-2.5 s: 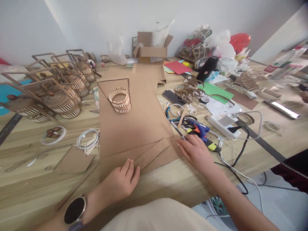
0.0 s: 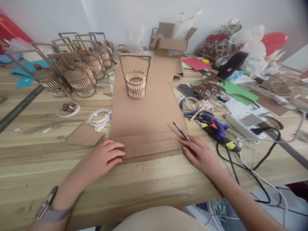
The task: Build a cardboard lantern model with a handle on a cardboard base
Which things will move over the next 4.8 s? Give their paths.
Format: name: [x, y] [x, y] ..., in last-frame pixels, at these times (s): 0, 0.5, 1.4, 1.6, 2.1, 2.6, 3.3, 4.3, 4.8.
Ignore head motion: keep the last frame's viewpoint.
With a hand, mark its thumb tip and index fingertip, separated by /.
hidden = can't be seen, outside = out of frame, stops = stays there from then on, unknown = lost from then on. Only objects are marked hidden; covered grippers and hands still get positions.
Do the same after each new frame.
long cardboard strip: [147, 148] [153, 149] [154, 148] [155, 148] [154, 148] [153, 148] stops
black and clear pen: [183, 134] [194, 131] stops
left hand: [120, 156]/[125, 156] [119, 157]/[125, 155] [126, 161]/[133, 155] [128, 161]/[133, 156] [140, 152]/[141, 152] [150, 154]/[162, 147] [149, 152]/[165, 149] [167, 146]/[161, 152] unknown
right hand: [184, 147]/[178, 142] [195, 141]/[187, 140] [194, 141]/[187, 139] [194, 141]/[187, 140] [193, 142]/[188, 140] [191, 143]/[187, 141] stops

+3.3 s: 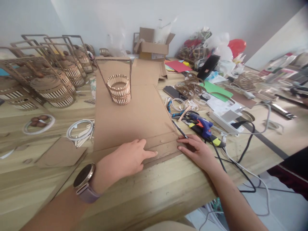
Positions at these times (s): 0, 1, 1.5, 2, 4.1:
black and clear pen: [182, 132] [182, 132] [182, 132] [182, 131] [212, 146]
left hand: [139, 162]/[156, 155] [157, 152]/[153, 159] unknown
right hand: [179, 146]/[176, 142] [179, 146]/[176, 142] [179, 145]/[176, 142] [180, 144]/[176, 141] [199, 137]/[201, 137]

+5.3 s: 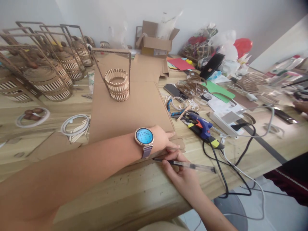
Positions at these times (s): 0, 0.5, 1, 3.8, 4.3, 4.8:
long cardboard strip: [147, 153] [149, 153] [148, 152] [140, 154] [141, 153] [142, 153]
black and clear pen: [184, 164] [202, 156] [228, 157] [159, 174] [160, 172] [168, 161]
left hand: [146, 152]/[178, 148] [142, 154]/[179, 148] [142, 153]/[180, 148] [147, 160]/[139, 162] unknown
right hand: [164, 159]/[166, 164] [184, 150]/[184, 154] [204, 147]/[205, 151] [139, 169]/[135, 172] [141, 167]/[138, 170] [157, 157]/[153, 148]

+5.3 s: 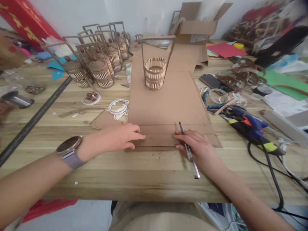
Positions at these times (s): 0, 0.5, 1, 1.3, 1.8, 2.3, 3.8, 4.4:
long cardboard strip: [172, 140] [164, 140] [161, 140] [160, 140] [163, 140] [163, 140] [164, 140] [161, 139]
black and clear pen: [188, 149] [182, 149] [205, 147] [204, 147] [214, 146] [215, 147] [215, 146] [237, 152]
left hand: [134, 145]/[143, 140] [124, 145]/[136, 141] [124, 143]/[135, 141] [123, 143]/[134, 141] [123, 141]/[134, 143] [123, 142]/[136, 145] [142, 134]/[157, 138] [138, 133]/[175, 139]
right hand: [177, 144]/[174, 138] [172, 143]/[167, 139] [196, 142]/[189, 137] [196, 141]/[189, 139] [206, 142]/[197, 138] [207, 143]/[200, 139] [206, 142]/[199, 138] [210, 145]/[197, 133]

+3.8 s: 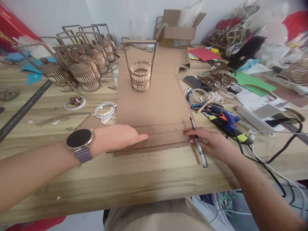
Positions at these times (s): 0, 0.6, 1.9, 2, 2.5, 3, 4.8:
long cardboard strip: [153, 140] [150, 140] [145, 142] [146, 142] [149, 141] stops
black and clear pen: [198, 142] [213, 145] [194, 147] [196, 142] [196, 144] stops
left hand: [130, 136]/[146, 139] [127, 136]/[163, 138] [137, 137]/[161, 136] [134, 137]/[160, 139] [125, 140]/[153, 143] [125, 142]/[154, 144] [142, 136]/[162, 142]
right hand: [191, 139]/[185, 136] [192, 142]/[180, 131] [176, 139]/[170, 137] [179, 139]/[175, 134] [181, 140]/[178, 135] [181, 140]/[179, 136] [181, 140]/[179, 138]

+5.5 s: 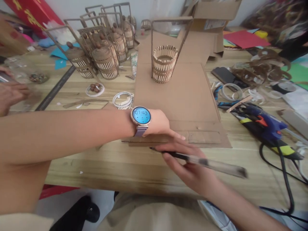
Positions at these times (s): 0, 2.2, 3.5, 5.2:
black and clear pen: [195, 160] [238, 158] [213, 149] [207, 153]
right hand: [164, 153]/[156, 153] [201, 149]/[197, 146] [187, 144]/[182, 144] [180, 147]/[179, 148]

